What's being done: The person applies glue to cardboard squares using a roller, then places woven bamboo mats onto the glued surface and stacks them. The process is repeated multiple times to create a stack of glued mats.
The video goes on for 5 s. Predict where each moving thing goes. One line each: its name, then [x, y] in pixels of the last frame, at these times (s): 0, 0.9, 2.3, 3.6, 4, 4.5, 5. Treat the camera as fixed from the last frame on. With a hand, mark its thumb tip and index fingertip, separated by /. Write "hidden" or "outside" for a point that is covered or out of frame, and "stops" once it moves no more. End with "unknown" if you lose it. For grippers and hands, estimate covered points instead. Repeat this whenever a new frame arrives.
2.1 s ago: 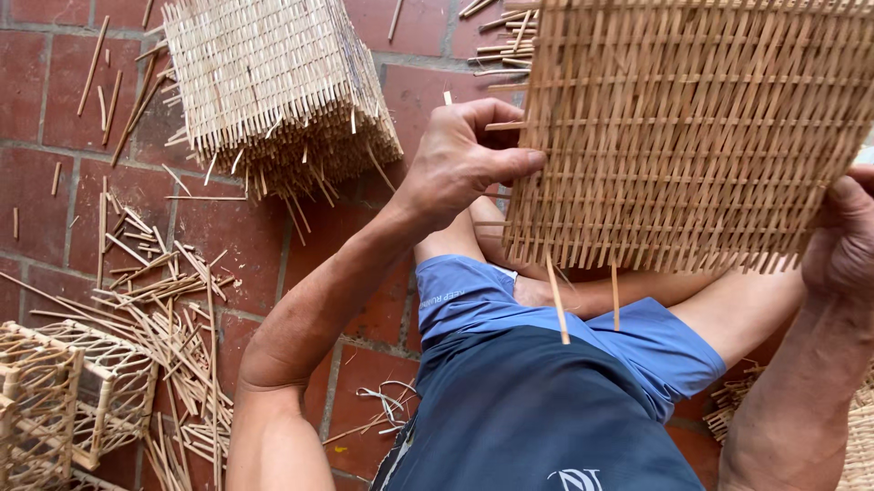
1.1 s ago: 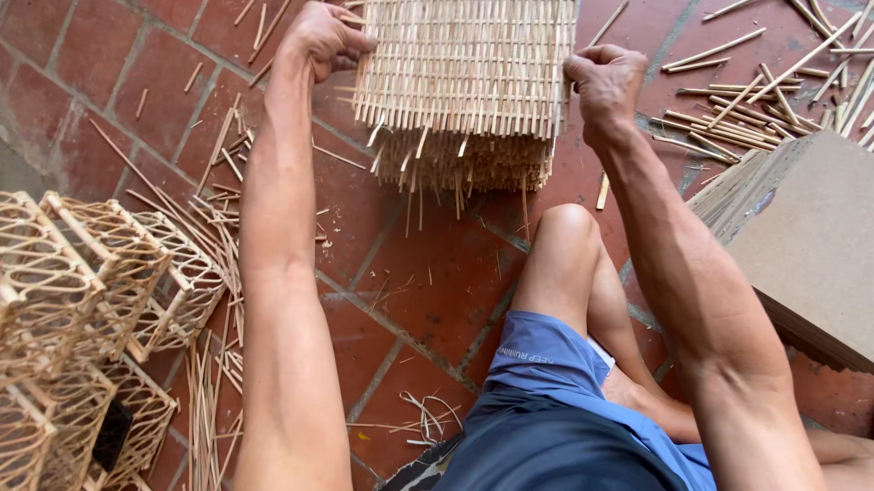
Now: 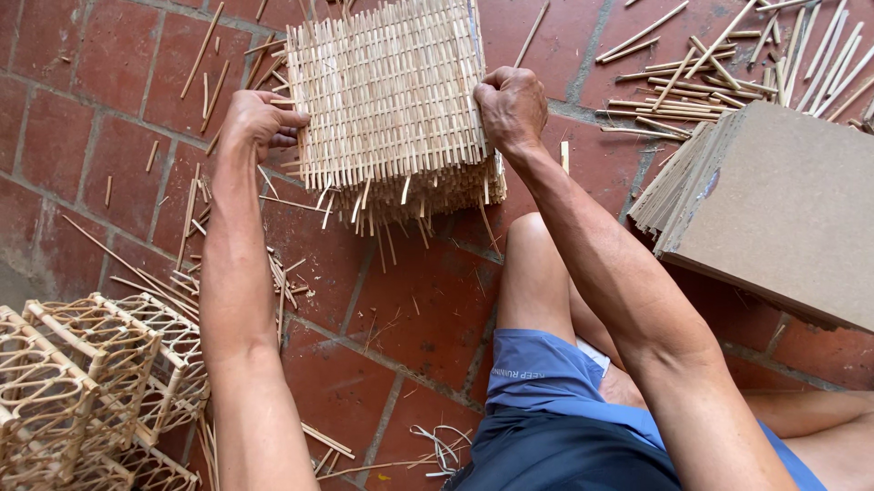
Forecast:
left hand: [306, 117]/[298, 103] [428, 152]/[392, 146] [426, 164]/[384, 152] [396, 129]/[401, 135] [355, 103]/[353, 98] [318, 89]/[312, 83] [336, 92]/[301, 86]
right hand: [483, 82]/[478, 87] [491, 84]/[492, 84] [451, 18]/[465, 6] [479, 134]/[485, 133] [471, 136]/[493, 129] [464, 138]/[483, 130] [464, 141]/[489, 136]

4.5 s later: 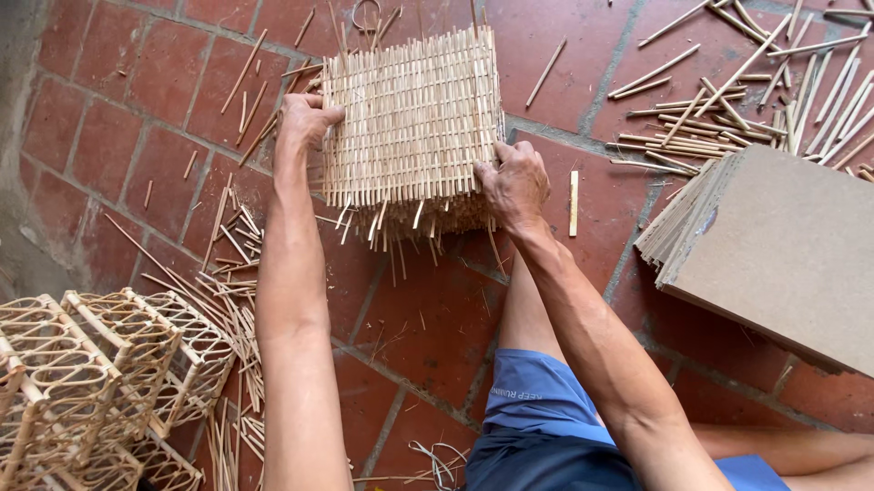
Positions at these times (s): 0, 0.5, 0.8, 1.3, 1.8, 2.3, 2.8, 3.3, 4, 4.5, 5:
left hand: [345, 113]/[339, 108] [360, 117]/[330, 109] [360, 112]/[332, 100] [345, 107]/[331, 100] [359, 109]/[331, 111] [355, 105]/[339, 108] [356, 109]/[332, 106] [354, 91]/[349, 82] [450, 122]/[398, 80] [453, 116]/[440, 78] [446, 102]/[460, 90]
right hand: [476, 164]/[495, 158] [475, 167]/[499, 163] [471, 172]/[500, 162] [494, 182]/[508, 158] [480, 176]/[507, 154] [495, 139]/[508, 139] [491, 137]/[504, 143] [485, 140]/[478, 121] [484, 127]/[487, 128] [758, 298]/[765, 276] [815, 450]/[825, 452]

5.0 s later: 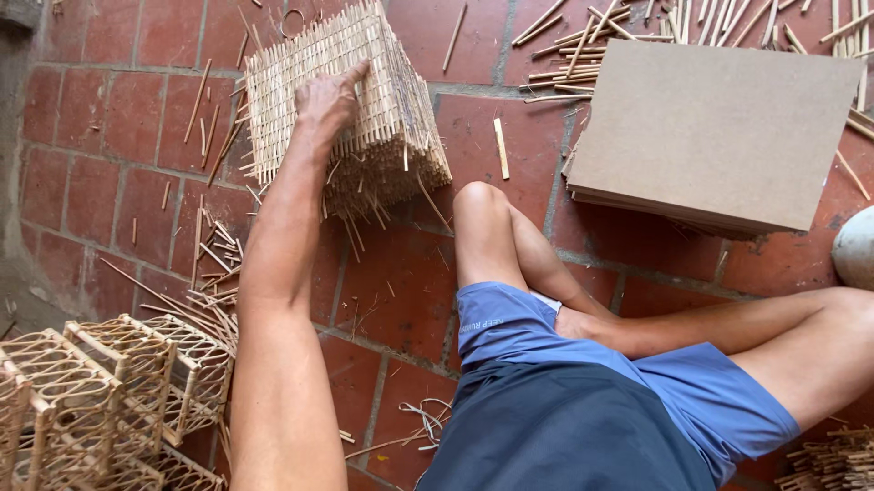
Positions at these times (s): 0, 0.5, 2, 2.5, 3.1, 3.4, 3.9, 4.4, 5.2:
glue roller with black handle: hidden hidden outside outside outside outside outside outside [762, 68]
left hand: [347, 71]/[361, 59] [421, 85]/[410, 66] [577, 170]/[560, 147] [565, 174]/[556, 157] [566, 175]/[555, 158] [570, 176]/[562, 159] [576, 181]/[570, 164] [577, 185]/[572, 171] [580, 183]/[575, 174]
right hand: [762, 323]/[775, 325] [741, 312]/[759, 317] outside outside outside outside outside outside [846, 85]/[847, 61]

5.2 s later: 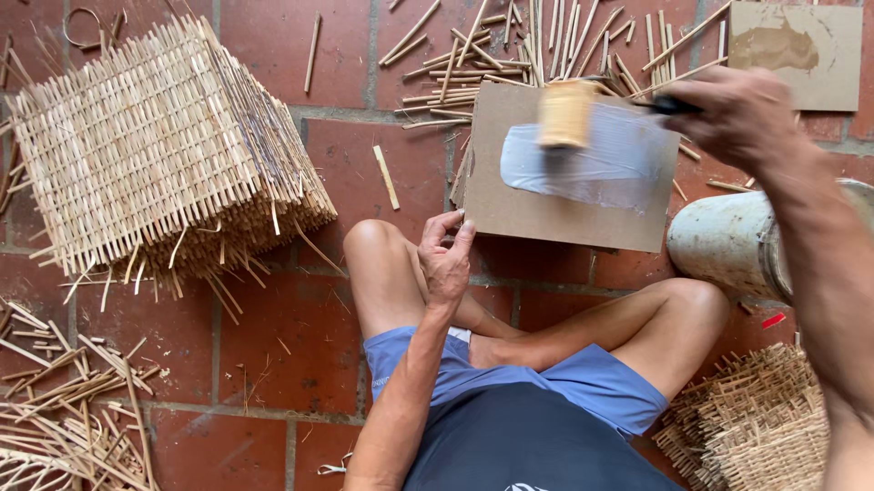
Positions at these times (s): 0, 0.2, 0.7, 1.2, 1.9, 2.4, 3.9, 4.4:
glue roller with black handle: [608, 106] [568, 98] [573, 133] [701, 186] [686, 206] [530, 132] [651, 223] [608, 206]
left hand: [470, 223]/[464, 213] [470, 223]/[464, 213] [462, 224]/[459, 210] [463, 219]/[461, 210] [465, 222]/[465, 213] [456, 253]/[463, 233] [445, 270]/[446, 245] [449, 266]/[450, 243]
right hand: [670, 125]/[669, 104] [637, 106]/[633, 85] [646, 157]/[648, 140] [748, 212]/[753, 188] [734, 232]/[740, 212] [528, 192]/[555, 193] [713, 256]/[720, 237] [665, 231]/[665, 207]

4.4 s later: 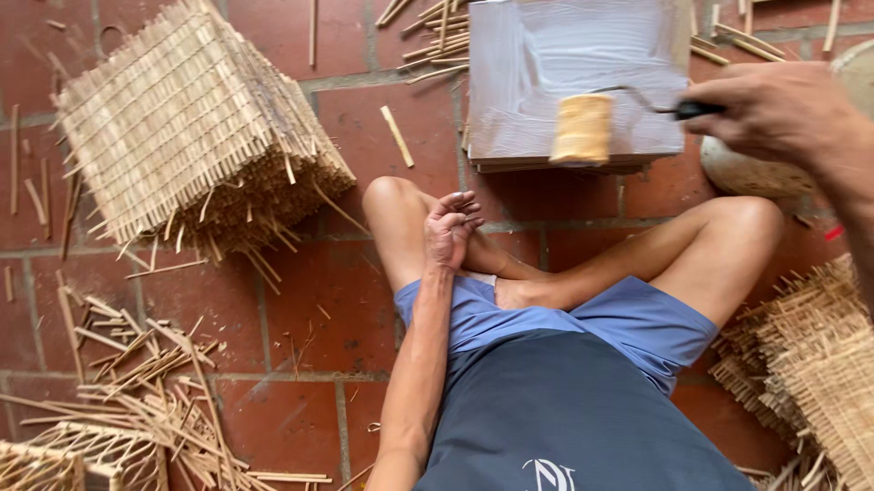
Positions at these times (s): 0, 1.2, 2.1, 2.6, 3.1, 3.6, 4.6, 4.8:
glue roller with black handle: [621, 115] [540, 70] [567, 12] outside outside outside outside outside
woven bamboo mat: [836, 375] [836, 375] [836, 375] [836, 375] [836, 375] [836, 375] outside outside
left hand: [465, 208]/[463, 184] [461, 199]/[462, 181] [461, 199]/[462, 181] [463, 200]/[464, 183] [463, 195]/[464, 178] [481, 192]/[484, 190] [815, 334]/[828, 317] [826, 334]/[832, 312]
right hand: [686, 128]/[683, 103] [614, 65]/[606, 49] [639, 6]/outside outside outside outside outside outside

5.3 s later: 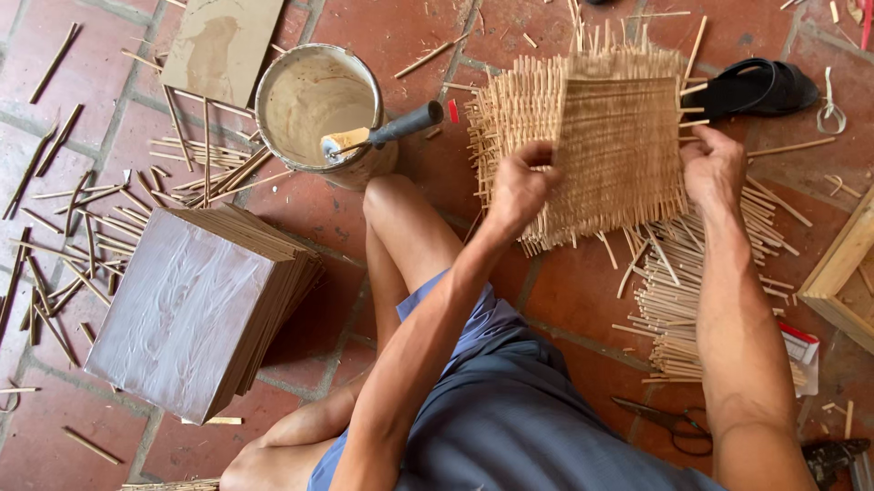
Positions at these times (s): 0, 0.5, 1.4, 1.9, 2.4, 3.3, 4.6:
woven bamboo mat: [615, 143] [561, 205] [181, 311] [201, 305] [210, 299] [196, 307] [207, 301]
left hand: [561, 172]/[561, 151] [503, 237]/[501, 210] [101, 414]/[89, 406] [136, 399]/[127, 393] [144, 398]/[137, 391] [146, 397]/[140, 392] [158, 394]/[152, 389]
right hand: [690, 148]/[695, 121] [536, 112]/[531, 91] [203, 228]/[187, 221] [227, 229]/[217, 222] [277, 235]/[271, 225] [279, 258]/[268, 250] [260, 244]/[258, 237]

